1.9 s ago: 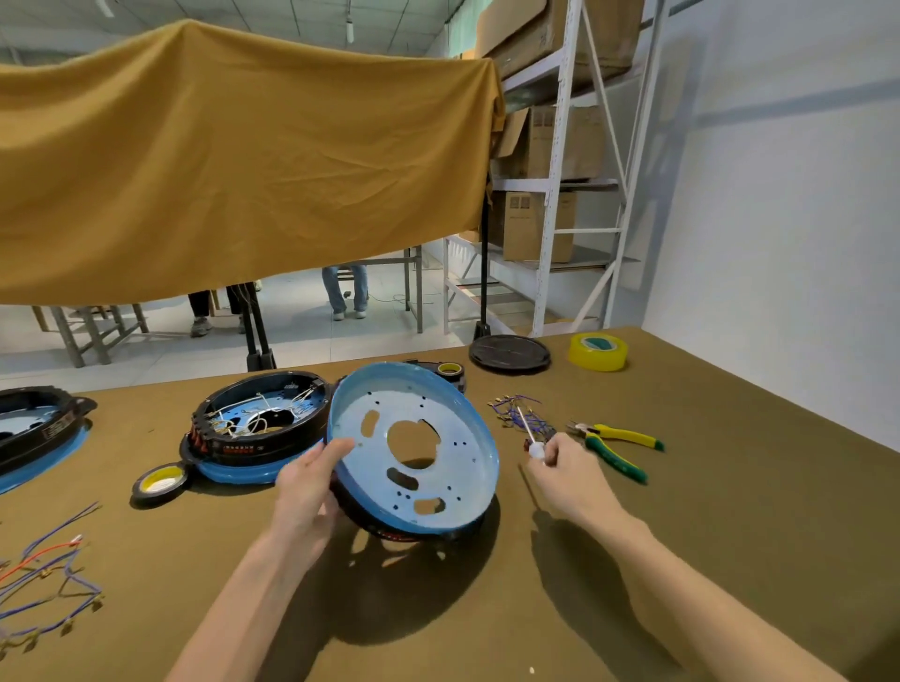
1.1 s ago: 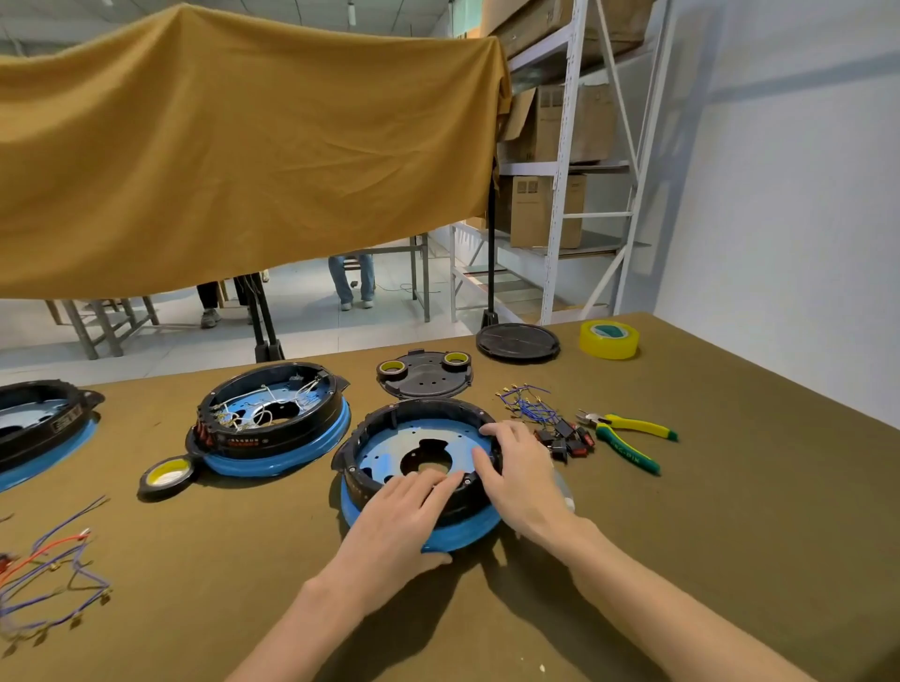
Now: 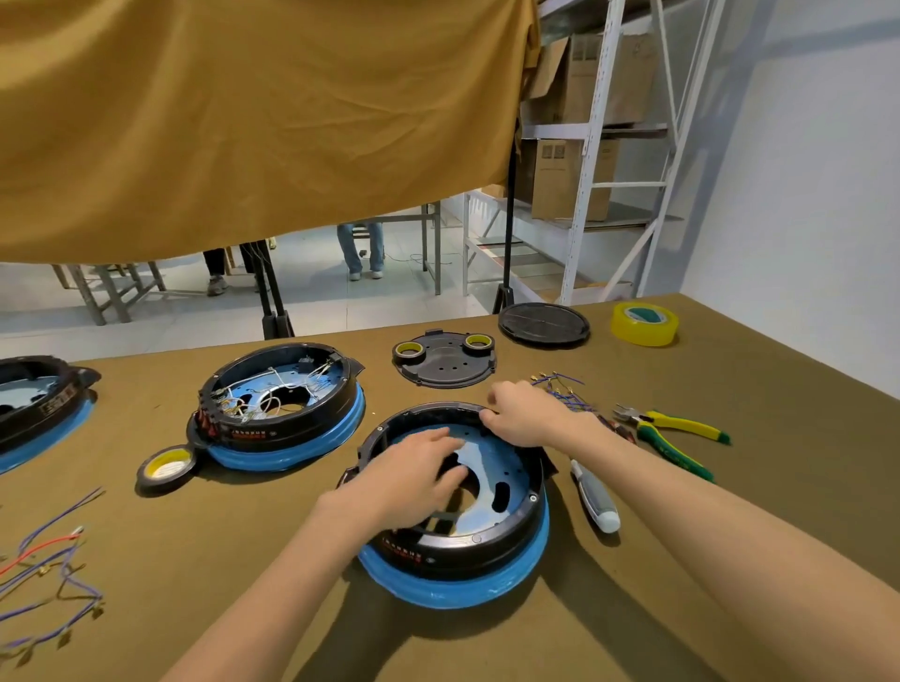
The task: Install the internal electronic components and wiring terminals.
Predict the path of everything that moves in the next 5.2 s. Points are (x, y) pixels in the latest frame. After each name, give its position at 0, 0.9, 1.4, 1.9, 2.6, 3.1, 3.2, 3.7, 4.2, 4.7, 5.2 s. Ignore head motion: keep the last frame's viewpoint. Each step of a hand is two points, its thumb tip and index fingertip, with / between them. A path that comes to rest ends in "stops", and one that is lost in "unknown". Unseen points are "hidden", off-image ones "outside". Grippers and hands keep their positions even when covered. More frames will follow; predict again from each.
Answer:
round black and blue housing: (450, 503) (458, 504) (462, 512) (460, 514) (452, 522) (478, 536) (493, 543) (481, 543) (471, 537) (461, 525) (457, 517)
left hand: (464, 465)/(465, 435) (487, 467)/(480, 442) (500, 488)/(496, 450) (495, 474)/(487, 451) (518, 504)/(511, 461) (511, 502)/(495, 460) (518, 512)/(517, 469) (539, 523)/(526, 471) (538, 532)/(546, 489) (527, 504)/(522, 462) (518, 502)/(513, 471)
right hand: (480, 411)/(494, 414) (491, 415)/(484, 413) (503, 433)/(506, 427) (518, 441)/(526, 430) (507, 435)/(514, 443) (505, 436)/(495, 435) (498, 434)/(495, 426) (511, 443)/(544, 453) (524, 441)/(553, 466) (537, 453)/(541, 455) (519, 441)/(526, 454)

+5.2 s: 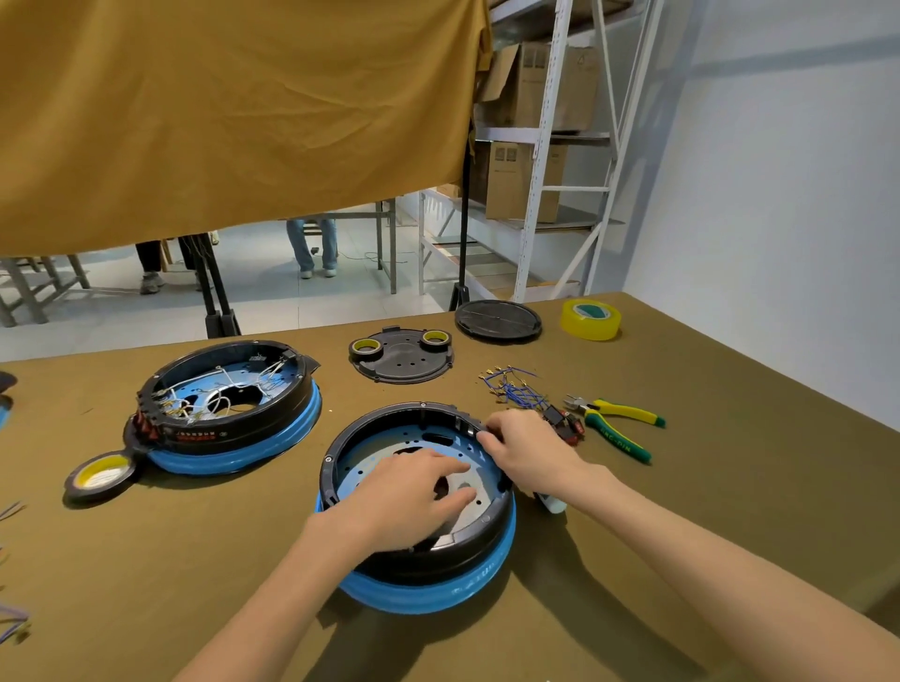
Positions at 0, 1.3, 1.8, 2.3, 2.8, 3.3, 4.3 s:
round black and blue housing: (418, 506) (426, 452) (419, 454) stops
black power socket: hidden (512, 418) (470, 455) (460, 461) (440, 467) (435, 481) (434, 471)
left hand: (477, 487)/(472, 459) (513, 468)/(492, 432) (443, 496)/(422, 469) (454, 484)/(459, 436) (432, 483)/(436, 442) (421, 499)/(431, 458) (419, 488)/(420, 456)
right hand: (476, 430)/(484, 443) (509, 428)/(512, 408) (454, 465)/(454, 443) (451, 465)/(441, 448) (455, 472)/(437, 452) (446, 481)/(427, 462) (442, 470)/(432, 449)

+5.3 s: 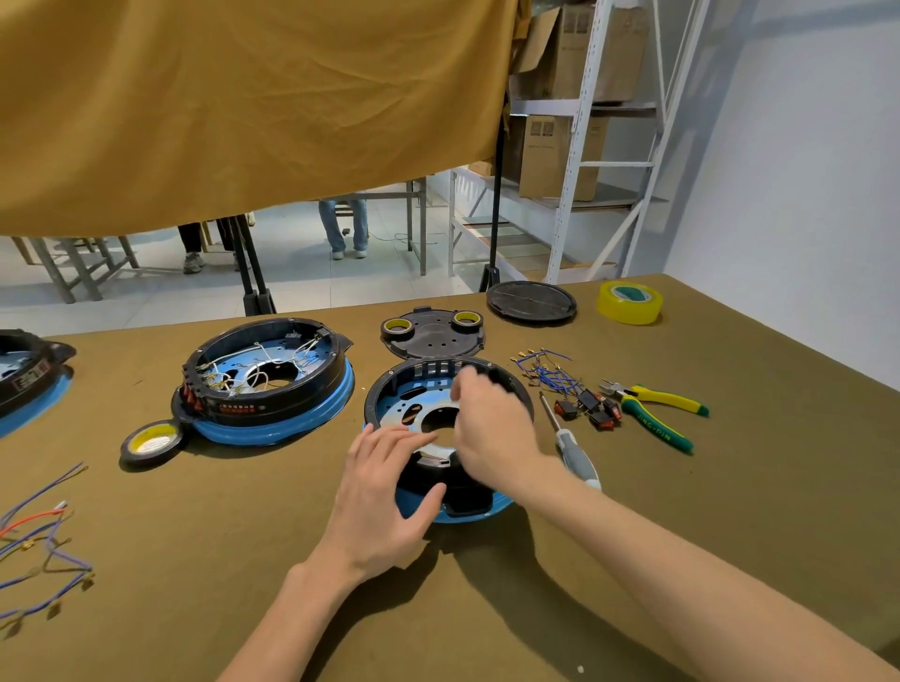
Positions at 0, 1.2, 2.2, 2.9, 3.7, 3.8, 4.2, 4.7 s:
black power socket: hidden (444, 458) hidden (475, 382) stops
left hand: (444, 484)/(435, 435) (448, 476)/(436, 456) (455, 481)/(463, 455) (453, 479)/(454, 461) (444, 475)/(452, 444) (457, 479)/(469, 446) (486, 475)/(492, 444) (484, 473)/(489, 442)
right hand: (457, 405)/(454, 392) (431, 429)/(470, 452) (465, 427)/(470, 437) (498, 408)/(515, 380) (498, 420)/(502, 382) (513, 401)/(514, 372) (549, 391)/(543, 392) (554, 399)/(574, 399)

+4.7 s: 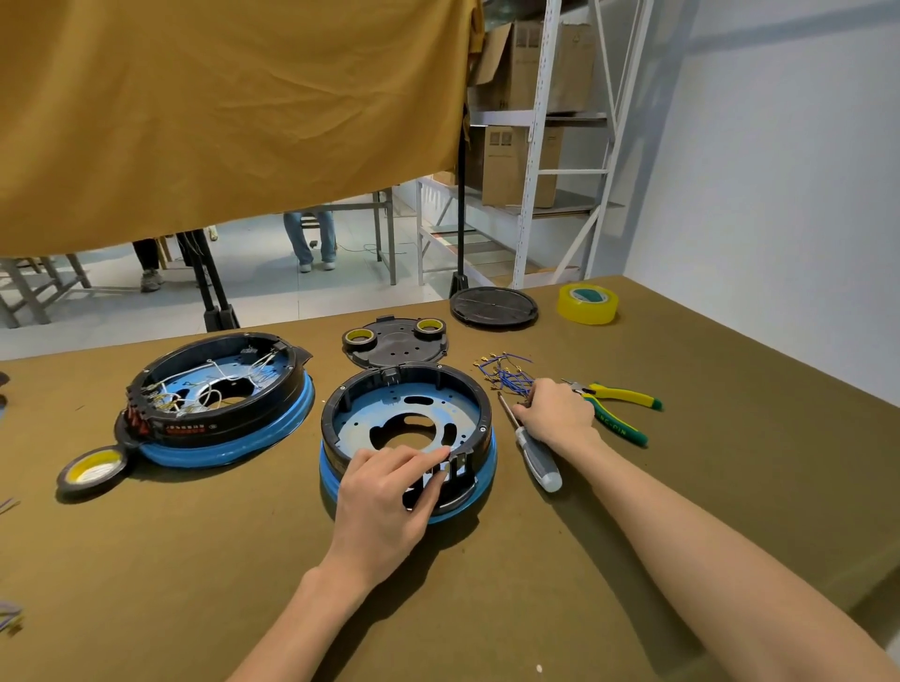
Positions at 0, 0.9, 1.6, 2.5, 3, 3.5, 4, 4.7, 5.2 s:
round black and blue housing: (408, 443) (405, 452) (403, 459) (404, 458) (404, 458) (392, 463) (390, 462) (387, 459) (383, 459)
black and red rocker switch: hidden (477, 440) (468, 470) (468, 475) (476, 473) (474, 469) (477, 468) (474, 464) (470, 461)
left hand: (443, 479)/(447, 447) (441, 484)/(440, 441) (437, 488)/(450, 453) (441, 489)/(444, 457) (444, 488)/(447, 455) (467, 459)/(451, 437) (475, 446)/(462, 466) (468, 441)/(444, 468) (464, 436)/(453, 460)
right hand: (515, 401)/(535, 400) (467, 453)/(478, 417) (458, 476)/(454, 444) (458, 483)/(468, 467) (466, 479)/(473, 462) (464, 471)/(468, 457) stops

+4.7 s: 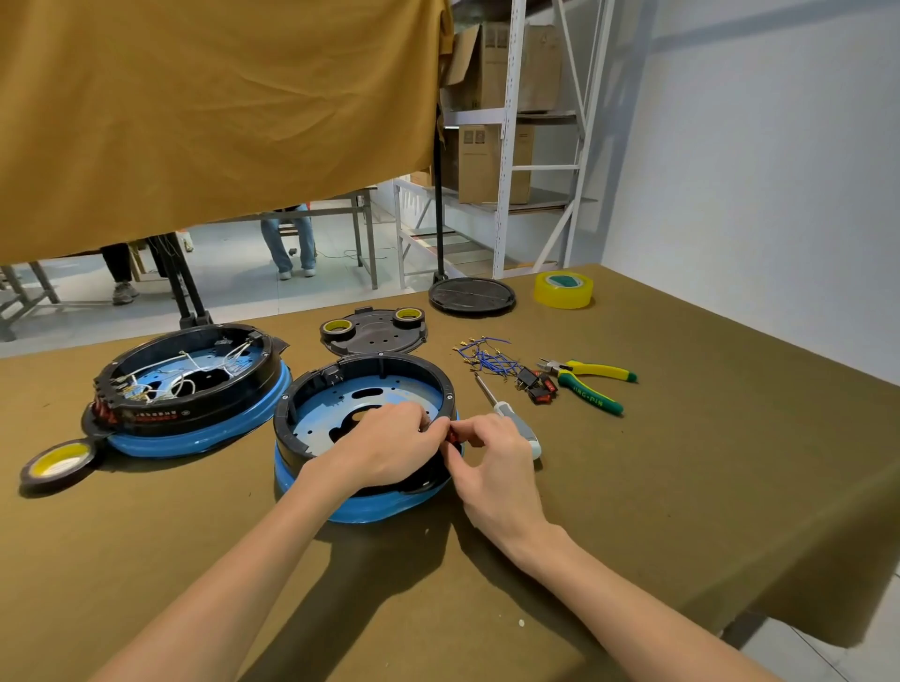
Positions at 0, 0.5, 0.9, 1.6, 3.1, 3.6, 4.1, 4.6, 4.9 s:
round black and blue housing: (366, 436) (362, 436) (360, 437) (360, 435) (345, 437) stops
gray-handled screwdriver: (505, 412) (505, 412) (505, 412) (537, 391) (497, 406) (492, 404) (501, 397) (497, 417) (513, 428)
left hand: (446, 413)/(423, 443) (442, 410)/(432, 435) (441, 409)/(431, 437) (440, 407)/(430, 438) (427, 412)/(409, 443) (425, 413)/(407, 439) (423, 412)/(418, 428) (426, 413)/(407, 434) (426, 413)/(414, 403)
right hand: (445, 445)/(444, 424) (443, 439)/(442, 427) (450, 429)/(448, 415) (504, 356)/(510, 374) (475, 385)/(485, 398) (475, 382)/(482, 392) (476, 374)/(485, 385) (499, 407)/(510, 403) (454, 407)/(451, 388)

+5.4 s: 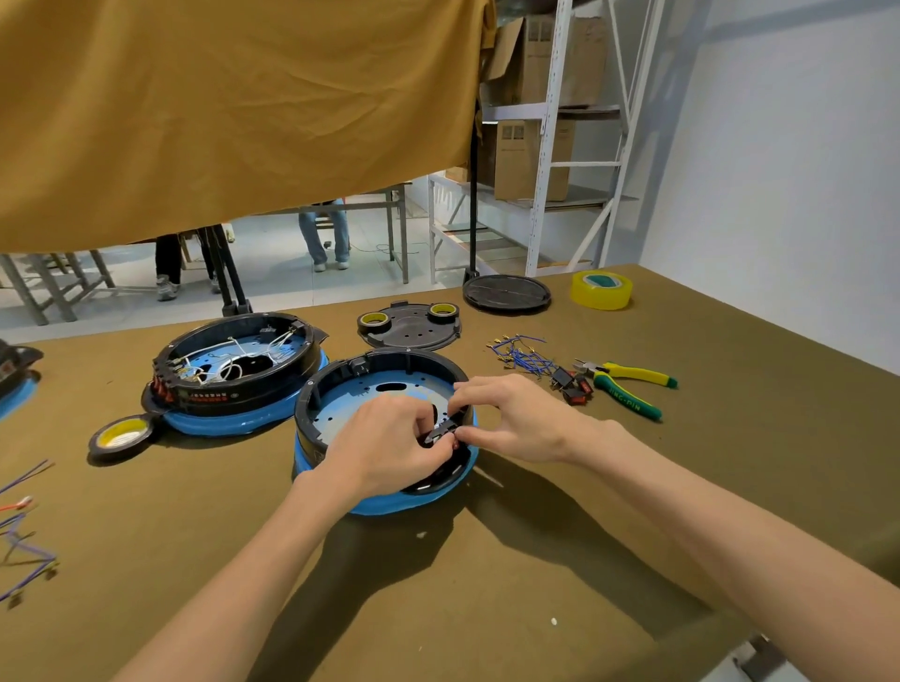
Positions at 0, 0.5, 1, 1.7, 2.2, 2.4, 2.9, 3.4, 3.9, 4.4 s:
round black and blue housing: (385, 432) (391, 431) (396, 430) (398, 425) (405, 417) (406, 418) (404, 418) stops
black and red rocker switch: (444, 432) (448, 431) (453, 434) (469, 422) (482, 414) (487, 410) hidden hidden hidden hidden
black and red rocker switch: hidden hidden hidden (576, 381) (532, 366) (511, 398) (493, 423) (493, 414) (485, 419) (477, 423)
left hand: (456, 429)/(420, 445) (456, 431)/(419, 447) (456, 437)/(421, 450) (466, 423)/(433, 434) (493, 396)/(465, 413) (476, 376)/(477, 369) (476, 427)/(488, 408) (465, 419)/(467, 388) (483, 402)/(458, 397) (471, 400)/(463, 419)
right hand: (457, 427)/(447, 413) (449, 437)/(445, 417) (457, 446)/(449, 421) (565, 378)/(587, 387) (523, 378)/(527, 368) (503, 406)/(503, 393) (487, 433)/(485, 417) (490, 418)/(492, 405) (478, 427)/(477, 415) (471, 431)/(473, 415)

